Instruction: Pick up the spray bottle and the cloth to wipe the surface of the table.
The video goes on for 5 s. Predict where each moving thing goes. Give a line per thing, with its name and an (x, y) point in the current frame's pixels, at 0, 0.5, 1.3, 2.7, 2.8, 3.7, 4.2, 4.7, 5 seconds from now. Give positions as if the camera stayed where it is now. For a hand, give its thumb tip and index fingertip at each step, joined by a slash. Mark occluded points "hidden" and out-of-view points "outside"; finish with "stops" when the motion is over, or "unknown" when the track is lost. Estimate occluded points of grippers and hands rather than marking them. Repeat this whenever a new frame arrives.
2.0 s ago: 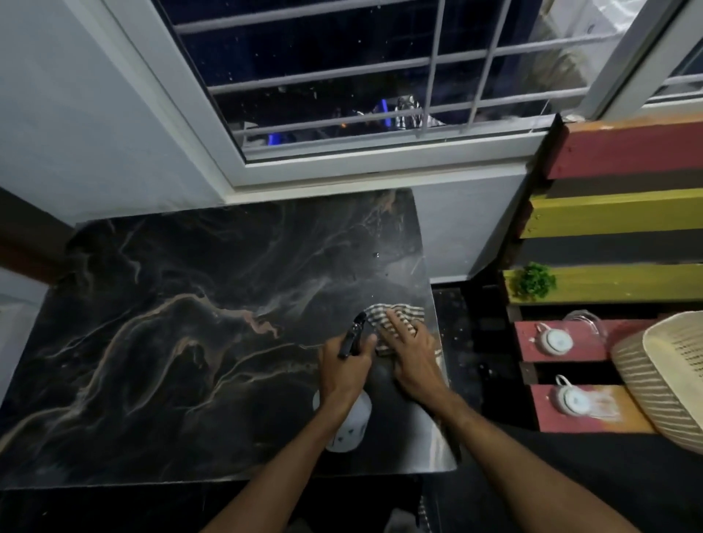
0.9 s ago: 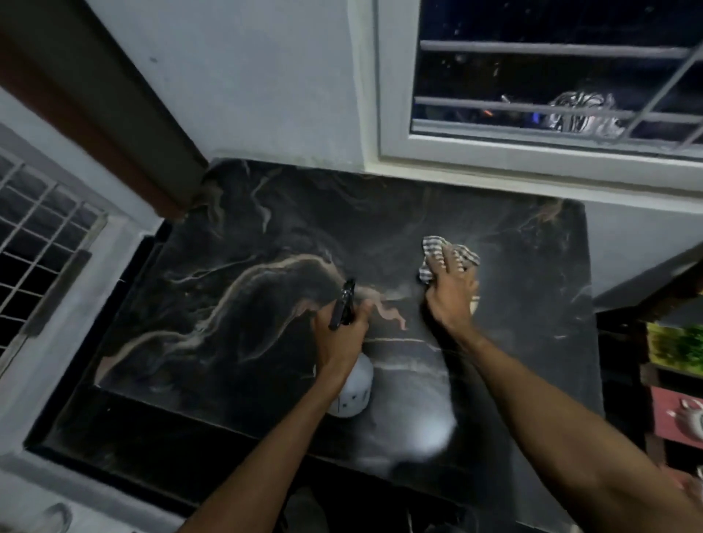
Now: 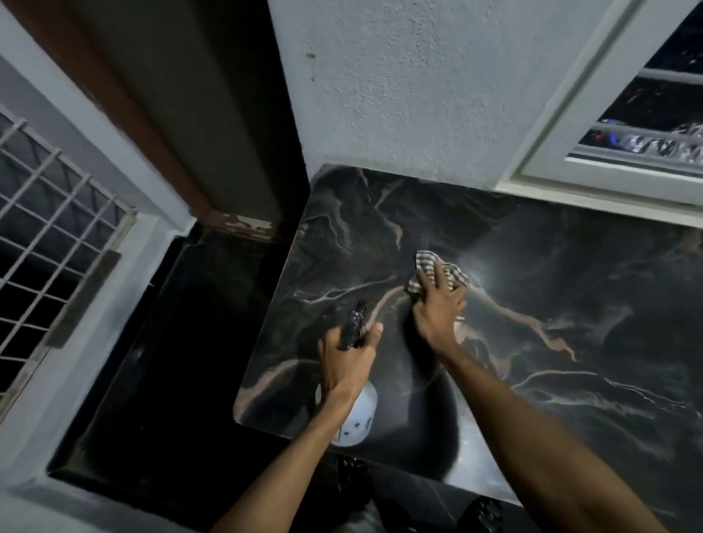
white spray bottle with black nozzle: (351, 398) (323, 389) (315, 332) (319, 244) (338, 250) (567, 283) (623, 281) (629, 321) (570, 356)
checkered cloth: (437, 276) (354, 299) (375, 217) (410, 186) (415, 187) (591, 227) outside outside (668, 292)
left hand: (378, 322)/(373, 344) (342, 314)/(340, 327) (327, 265)/(327, 287) (347, 196)/(338, 213) (367, 201)/(358, 218) (596, 237)/(585, 251) (660, 238)/(645, 251) (668, 276)/(653, 289) (602, 303)/(593, 320)
right hand: (423, 310)/(419, 273) (369, 332)/(342, 303) (367, 246)/(358, 216) (398, 214)/(397, 184) (415, 215)/(409, 185) (598, 261)/(579, 227) outside/(702, 235) (690, 310)/(685, 274) (651, 320)/(644, 285)

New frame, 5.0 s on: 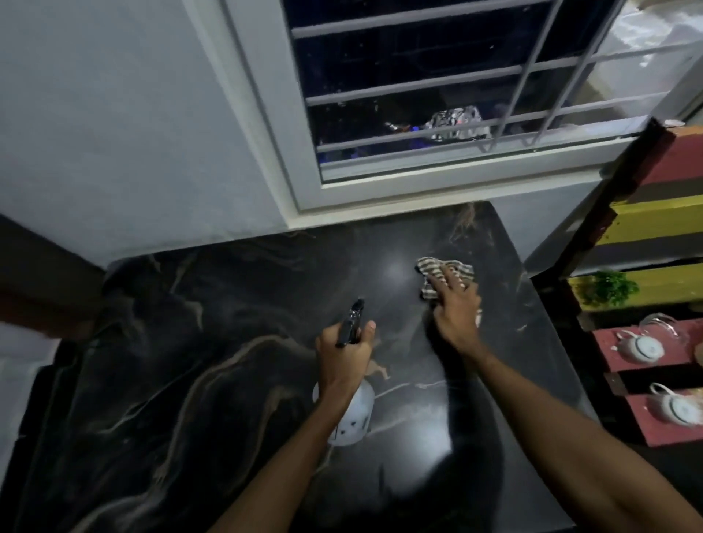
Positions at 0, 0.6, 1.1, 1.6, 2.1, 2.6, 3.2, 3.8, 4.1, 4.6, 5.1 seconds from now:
white spray bottle with black nozzle: (349, 396) outside (211, 511) (332, 411) (448, 457) outside outside outside outside outside outside
checkered cloth: (446, 279) (222, 384) (315, 308) (404, 265) (487, 350) (449, 376) (286, 530) (526, 476) (592, 463) (581, 416) (506, 360)
left hand: (370, 325)/(361, 349) (202, 434)/(196, 464) (224, 419)/(222, 453) (334, 337)/(336, 361) (450, 371)/(446, 399) (388, 501)/outside outside outside outside (546, 502)/outside (448, 458)/(450, 493)
right hand: (442, 311)/(430, 279) (240, 425)/(209, 396) (306, 344)/(298, 307) (410, 294)/(389, 264) (518, 385)/(479, 356) (456, 425)/(427, 382) outside outside/(501, 472) (611, 520)/(569, 459) (592, 468)/(557, 416) (515, 405)/(487, 365)

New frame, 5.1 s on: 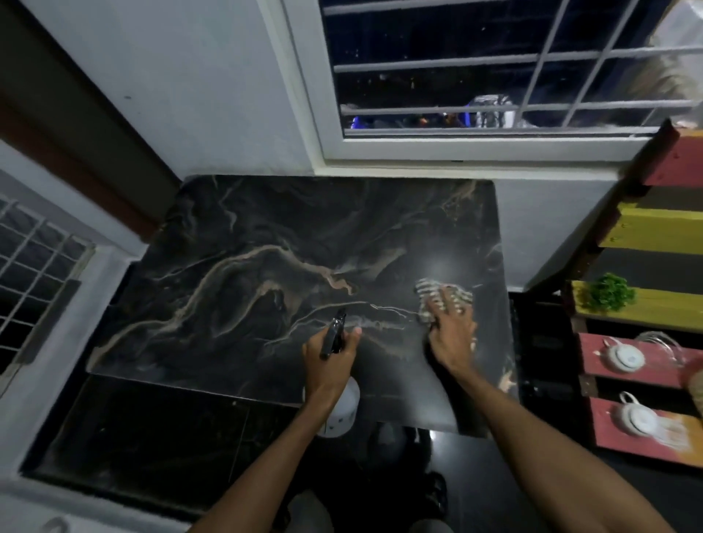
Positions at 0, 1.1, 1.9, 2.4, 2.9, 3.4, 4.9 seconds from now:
white spray bottle with black nozzle: (335, 391) (60, 333) (26, 415) (189, 435) (287, 406) (294, 360) (358, 236)
checkered cloth: (444, 300) (147, 268) (130, 349) (284, 371) (412, 368) (395, 343) (437, 190)
left hand: (353, 330)/(347, 354) (72, 281)/(76, 302) (37, 356)/(36, 369) (206, 366)/(201, 392) (313, 341)/(304, 366) (325, 306)/(315, 326) (368, 194)/(363, 212)
right hand: (439, 336)/(428, 302) (152, 296)/(136, 274) (149, 377)/(116, 357) (293, 407)/(271, 372) (411, 409)/(398, 364) (385, 377)/(378, 334) (423, 213)/(422, 187)

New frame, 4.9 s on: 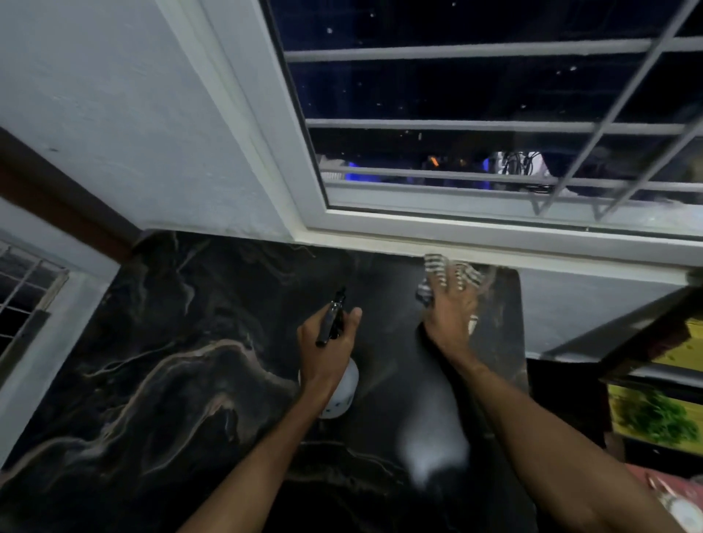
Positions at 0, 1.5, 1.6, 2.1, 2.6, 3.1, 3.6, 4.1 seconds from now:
white spray bottle with black nozzle: (335, 371) (62, 354) (60, 364) (102, 427) outside outside outside outside
checkered cloth: (449, 281) (113, 311) (120, 317) (193, 406) (417, 503) outside outside outside
left hand: (353, 308)/(345, 332) (19, 294)/(21, 311) (17, 305)/(22, 324) (63, 373)/(70, 393) (281, 499)/(284, 532) outside outside outside
right hand: (429, 310)/(430, 273) (87, 350)/(74, 327) (103, 346)/(87, 318) (186, 460)/(164, 420) outside/(390, 510) outside outside outside

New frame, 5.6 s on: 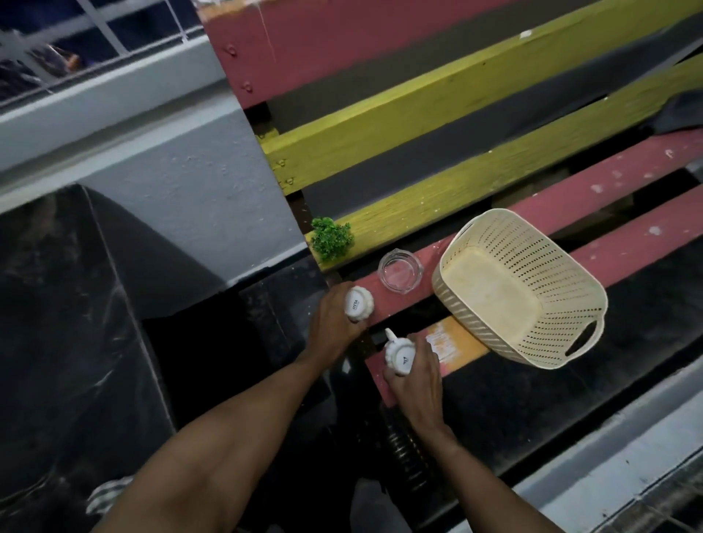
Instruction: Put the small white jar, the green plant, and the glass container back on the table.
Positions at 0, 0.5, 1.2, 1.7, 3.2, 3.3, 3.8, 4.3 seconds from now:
small white cup: (358, 303) (86, 282) outside outside outside outside outside outside
small white cup: (401, 355) (263, 314) outside outside outside outside outside outside
left hand: (368, 322)/(354, 288) (114, 326)/(65, 276) outside outside outside outside outside outside
right hand: (385, 366)/(405, 340) (204, 357)/(242, 318) outside outside outside outside outside outside

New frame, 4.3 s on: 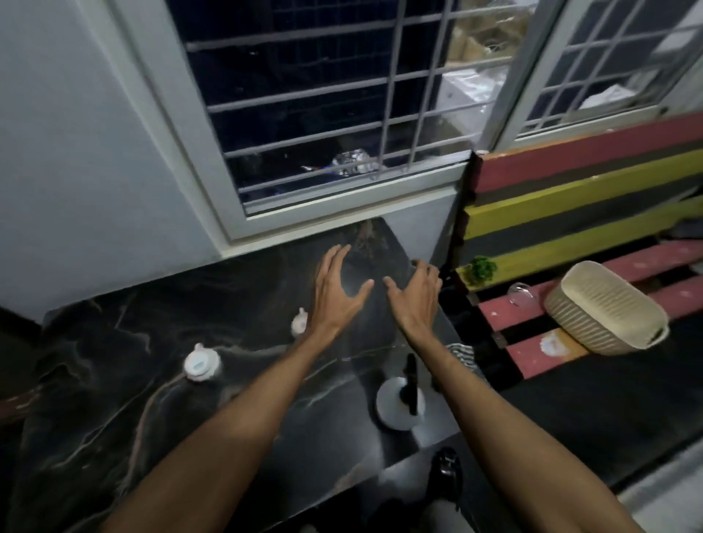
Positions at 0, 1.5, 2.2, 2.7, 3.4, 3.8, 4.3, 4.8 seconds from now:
small green potted plant: (480, 269) (483, 271) (482, 273) (494, 252) (343, 197) (252, 266) (257, 298) (253, 290)
clear glass container: (523, 296) (523, 296) (526, 297) (528, 291) (434, 247) (305, 330) (283, 401) (281, 411)
left hand: (369, 282)/(346, 250) (491, 286)/(473, 265) (491, 281)/(476, 267) (506, 261)/(496, 253) (355, 225)/(348, 205) (257, 290)/(248, 271) (258, 316)/(250, 305) (254, 308)/(247, 296)
right hand: (387, 277)/(414, 263) (530, 296)/(538, 292) (532, 303)/(540, 301) (540, 297)/(544, 290) (456, 256)/(456, 242) (321, 342)/(315, 328) (297, 404)/(293, 388) (294, 414)/(291, 393)

